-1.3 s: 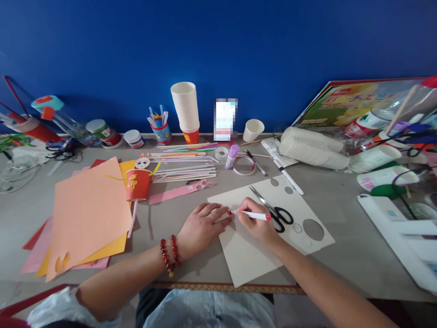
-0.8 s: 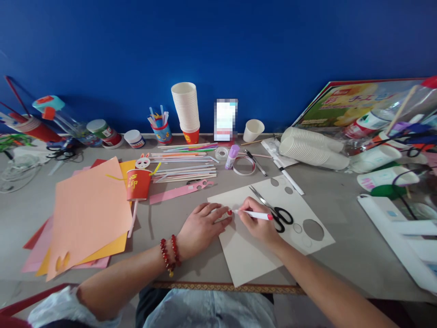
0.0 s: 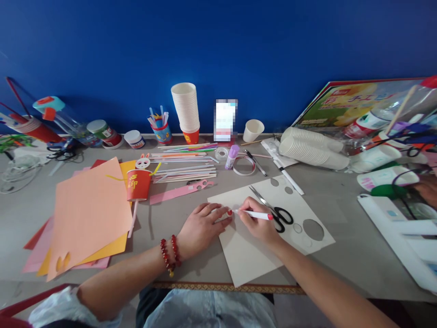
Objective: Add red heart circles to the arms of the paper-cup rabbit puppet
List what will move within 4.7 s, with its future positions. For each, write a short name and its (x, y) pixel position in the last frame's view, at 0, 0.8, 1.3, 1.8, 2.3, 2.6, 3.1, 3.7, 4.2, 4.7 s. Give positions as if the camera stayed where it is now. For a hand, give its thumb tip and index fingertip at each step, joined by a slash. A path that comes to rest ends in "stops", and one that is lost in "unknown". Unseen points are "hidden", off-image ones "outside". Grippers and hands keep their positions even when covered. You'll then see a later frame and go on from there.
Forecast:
white marker with red ends: (255, 214) (260, 212) (255, 215) (251, 216) (252, 215) (252, 216) (252, 215) (259, 211) (251, 211) (240, 216)
left hand: (224, 229)/(233, 219) (223, 228)/(233, 219) (222, 229)/(233, 220) (223, 229)/(232, 219) (223, 230)/(233, 219) (223, 229)/(232, 219) (223, 229)/(232, 219) (221, 230)/(232, 221) (212, 230)/(220, 222) (212, 231)/(221, 221)
right hand: (241, 210)/(246, 217) (245, 208)/(248, 214) (242, 211)/(246, 218) (239, 212)/(243, 219) (240, 213)/(244, 219) (241, 212)/(245, 219) (241, 211)/(246, 218) (244, 206)/(247, 211) (239, 209)/(240, 211) (228, 214)/(232, 221)

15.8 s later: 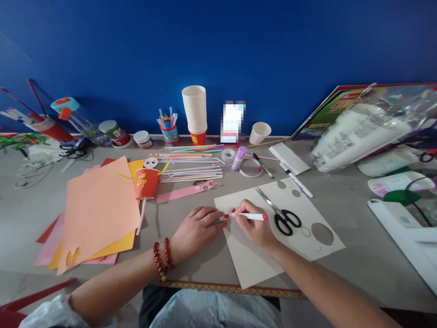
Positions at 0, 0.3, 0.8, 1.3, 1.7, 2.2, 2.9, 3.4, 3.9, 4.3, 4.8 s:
white marker with red ends: (249, 216) (249, 217) (258, 208) (266, 219) (247, 252) (255, 289) (251, 250) (224, 176) stops
black gel pen: (263, 166) (263, 166) (263, 166) (263, 166) (263, 166) (263, 166) (263, 166) (259, 160) (282, 168) (268, 219) (252, 217)
left hand: (218, 231)/(228, 223) (218, 231)/(228, 223) (218, 230)/(227, 223) (216, 229)/(220, 223) (215, 247)/(225, 228) (229, 277)/(240, 254) (234, 268)/(239, 239) (213, 180)/(215, 180) (216, 196)/(220, 190) (219, 241)/(229, 228) (219, 240)/(227, 227)
right hand: (238, 213)/(242, 220) (238, 214)/(243, 221) (244, 205)/(246, 210) (250, 218)/(253, 221) (234, 253)/(235, 260) (237, 284)/(239, 301) (233, 259)/(233, 263) (260, 156)/(262, 159) (276, 158)/(275, 155) (249, 216)/(249, 217) (235, 214)/(239, 223)

